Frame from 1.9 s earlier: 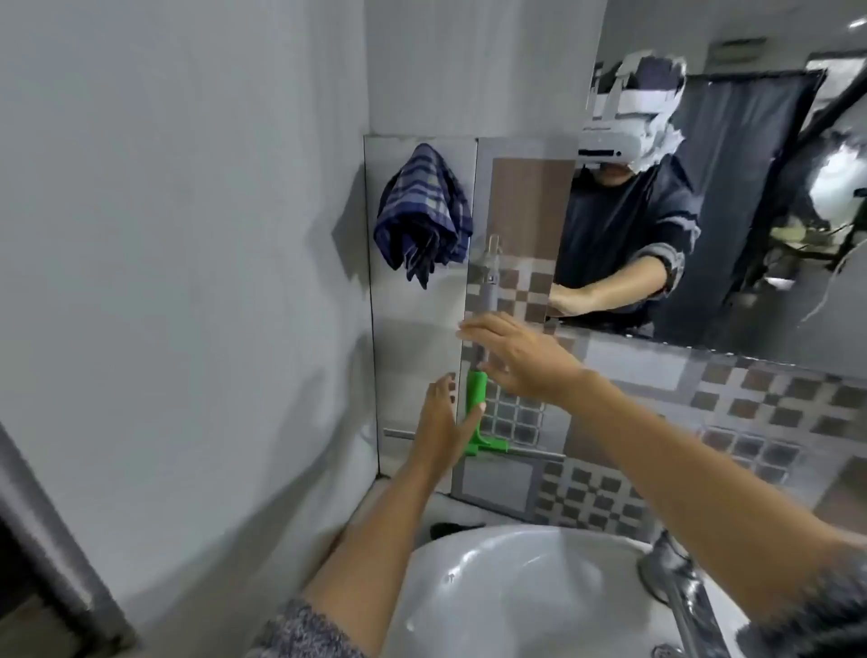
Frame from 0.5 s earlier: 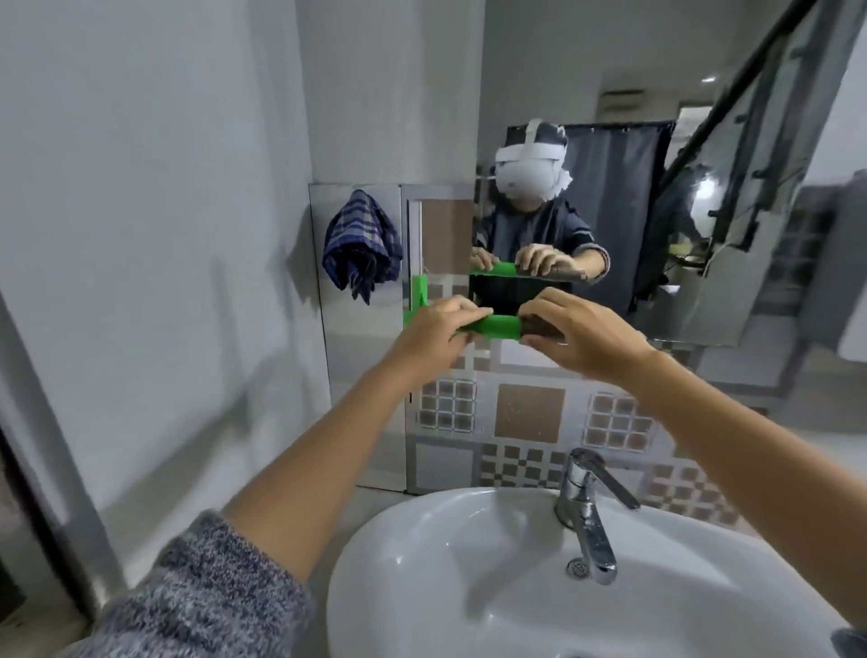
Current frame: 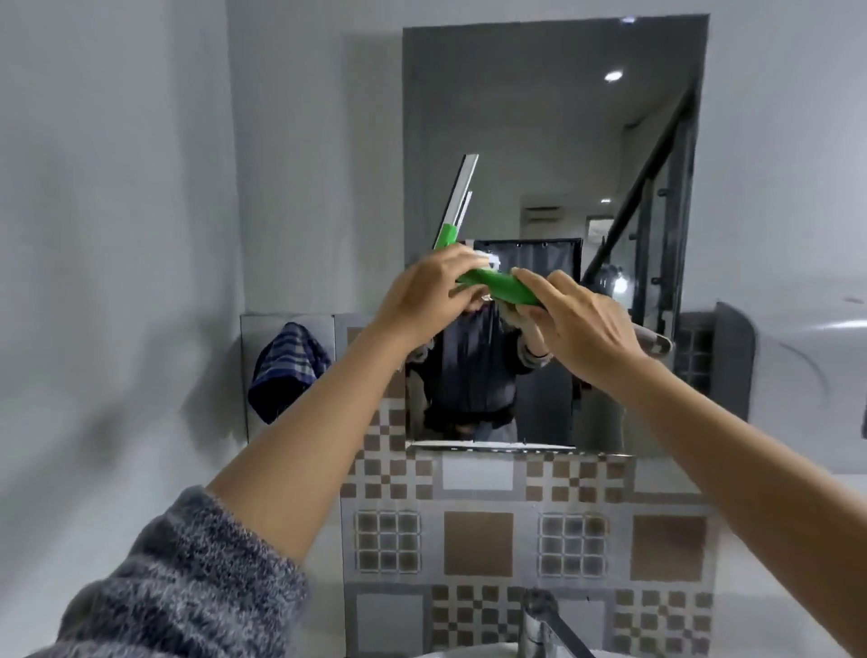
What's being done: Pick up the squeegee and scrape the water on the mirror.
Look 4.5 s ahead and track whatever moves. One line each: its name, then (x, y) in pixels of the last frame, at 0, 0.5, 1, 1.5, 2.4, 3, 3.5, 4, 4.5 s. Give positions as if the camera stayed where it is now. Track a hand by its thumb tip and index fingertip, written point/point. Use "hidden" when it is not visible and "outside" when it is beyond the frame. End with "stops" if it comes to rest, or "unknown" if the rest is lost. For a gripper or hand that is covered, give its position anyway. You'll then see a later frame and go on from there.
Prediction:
green and grey squeegee: (504, 286) (487, 153) (460, 114) (493, 117) (610, 121) (662, 135) (691, 160) (674, 178) (642, 200)
left hand: (479, 290)/(489, 259) (465, 282)/(448, 254) (463, 300)/(434, 258) (464, 300)/(431, 258) (465, 300)/(433, 261) (464, 305)/(431, 263) (466, 303)/(433, 261) (460, 311)/(433, 259) (454, 318)/(432, 262)
right hand: (523, 309)/(518, 269) (508, 163)/(500, 132) (483, 113)/(469, 86) (517, 117)/(502, 95) (637, 124)/(625, 96) (692, 141)/(679, 120) (717, 175)/(706, 157) (690, 201)/(685, 189) (642, 215)/(646, 223)

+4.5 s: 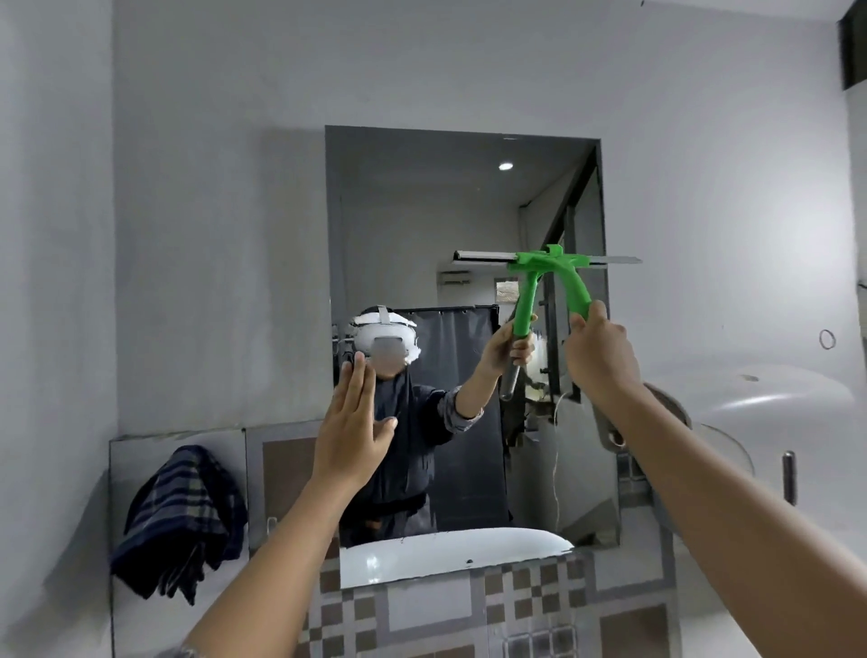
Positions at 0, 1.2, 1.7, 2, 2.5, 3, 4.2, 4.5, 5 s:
green and grey squeegee: (577, 297) (451, 309) (401, 325) (420, 328) (436, 324) (494, 327) (603, 380) (602, 400) (580, 422)
left hand: (394, 420)/(366, 360) (373, 433)/(351, 379) (370, 437)/(346, 386) (385, 438)/(361, 384) (376, 442)/(355, 382) (379, 438)/(356, 379) (381, 442)/(355, 381) stops
right hand: (579, 312)/(582, 318) (432, 315)/(446, 328) (385, 336)/(408, 338) (410, 346)/(439, 331) (435, 345)/(460, 310) (507, 341)/(505, 315) (617, 401)/(611, 378) (606, 421)/(608, 394) (576, 442)/(583, 437)

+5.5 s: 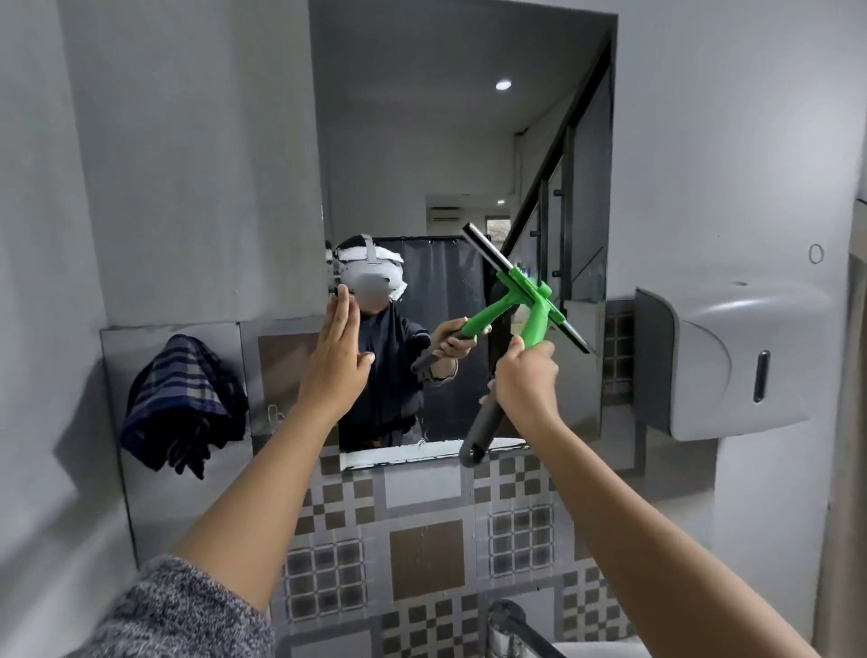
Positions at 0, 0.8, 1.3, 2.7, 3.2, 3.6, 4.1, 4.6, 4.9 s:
green and grey squeegee: (535, 326) (427, 293) (409, 289) (455, 276) (505, 280) (571, 321) (587, 363) (539, 387) (480, 391)
left hand: (368, 348)/(347, 289) (357, 364)/(341, 310) (357, 364)/(339, 308) (355, 367)/(336, 319) (357, 370)/(336, 317) (355, 368)/(334, 316) (349, 329)/(333, 288) (331, 287)/(334, 236) (329, 280)/(331, 237)
right hand: (517, 335)/(520, 350) (406, 299)/(415, 314) (388, 312)/(417, 302) (473, 302)/(473, 263) (527, 295)/(514, 256) (585, 339)/(578, 300) (590, 387)/(602, 353) (522, 404)/(523, 411) (454, 396)/(458, 399)

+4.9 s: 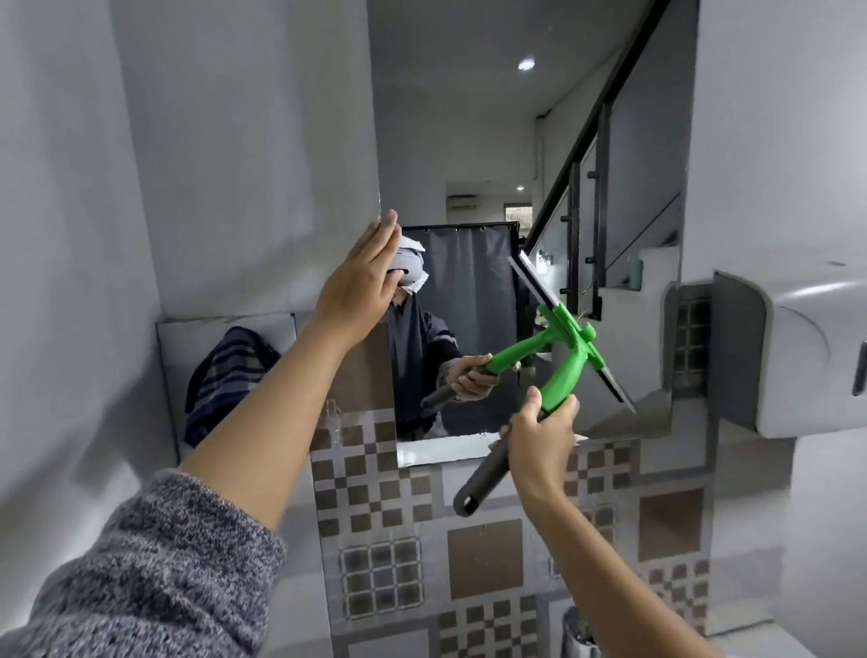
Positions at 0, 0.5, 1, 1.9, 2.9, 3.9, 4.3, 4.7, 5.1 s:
green and grey squeegee: (561, 384) (481, 393) (483, 398) (566, 418) (667, 435) (638, 463) (578, 471) (501, 491) (491, 517)
left hand: (393, 266)/(395, 220) (390, 267)/(395, 218) (393, 268)/(395, 221) (417, 292)/(398, 246) (421, 295)/(399, 256) (420, 307)/(400, 252) (413, 323)/(398, 268) (402, 334)/(394, 279) (398, 339)/(394, 285)
right hand: (533, 389)/(535, 392) (453, 407)/(471, 393) (458, 424)/(487, 400) (577, 439)/(576, 398) (674, 463)/(679, 423) (628, 475)/(622, 484) (558, 483)/(556, 491) (480, 514)/(484, 514) (481, 553)/(491, 527)

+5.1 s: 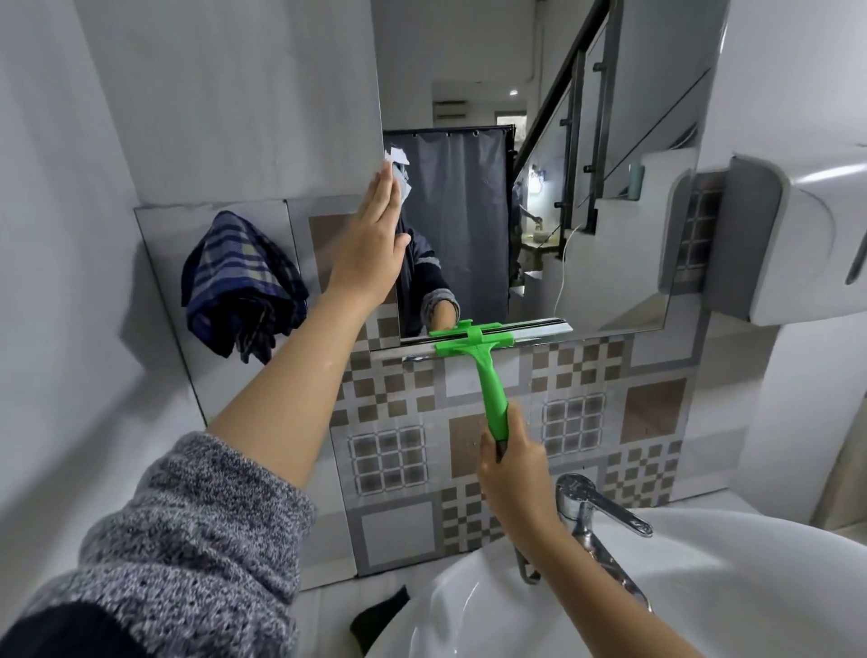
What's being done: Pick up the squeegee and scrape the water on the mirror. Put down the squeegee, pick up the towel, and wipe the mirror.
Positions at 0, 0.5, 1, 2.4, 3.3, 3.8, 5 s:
green and grey squeegee: (494, 400) (523, 427) (608, 396) (384, 442) (360, 471) (358, 462) (352, 449)
blue plaid towel: (242, 285) (242, 285) (242, 285) (242, 285) (242, 285) (242, 285) (228, 273)
left hand: (400, 229)/(395, 165) (457, 296)/(446, 253) (568, 390)/(566, 357) (382, 484)/(367, 442) (370, 512)/(352, 476) (363, 494)/(353, 469) (189, 264)/(158, 224)
right hand: (485, 430)/(494, 409) (513, 456)/(521, 432) (606, 416)/(581, 375) (361, 432)/(386, 344) (349, 477)/(351, 399) (351, 468)/(351, 398) (234, 214)/(203, 202)

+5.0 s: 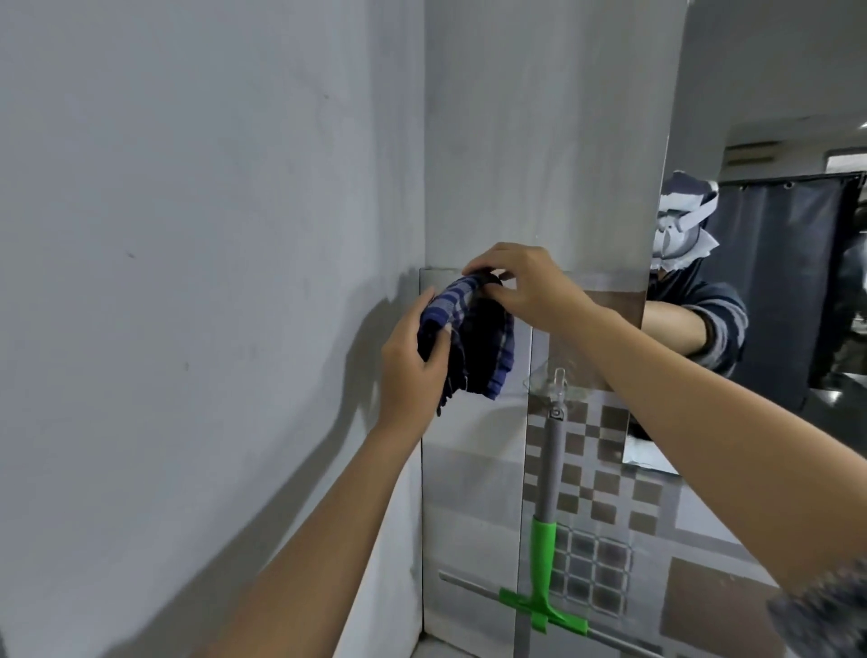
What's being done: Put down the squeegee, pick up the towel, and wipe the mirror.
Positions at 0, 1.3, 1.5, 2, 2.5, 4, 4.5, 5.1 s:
blue plaid towel: (470, 334) outside outside outside outside outside (799, 209) outside
left hand: (444, 324)/(432, 288) outside (832, 7)/outside (778, 95)/(763, 27) (791, 86)/(769, 17) (737, 274)/(719, 205) (720, 325)/(695, 257) (699, 278)/(689, 212)
right hand: (488, 284)/(467, 272) outside outside outside outside outside (750, 236)/(720, 175) outside

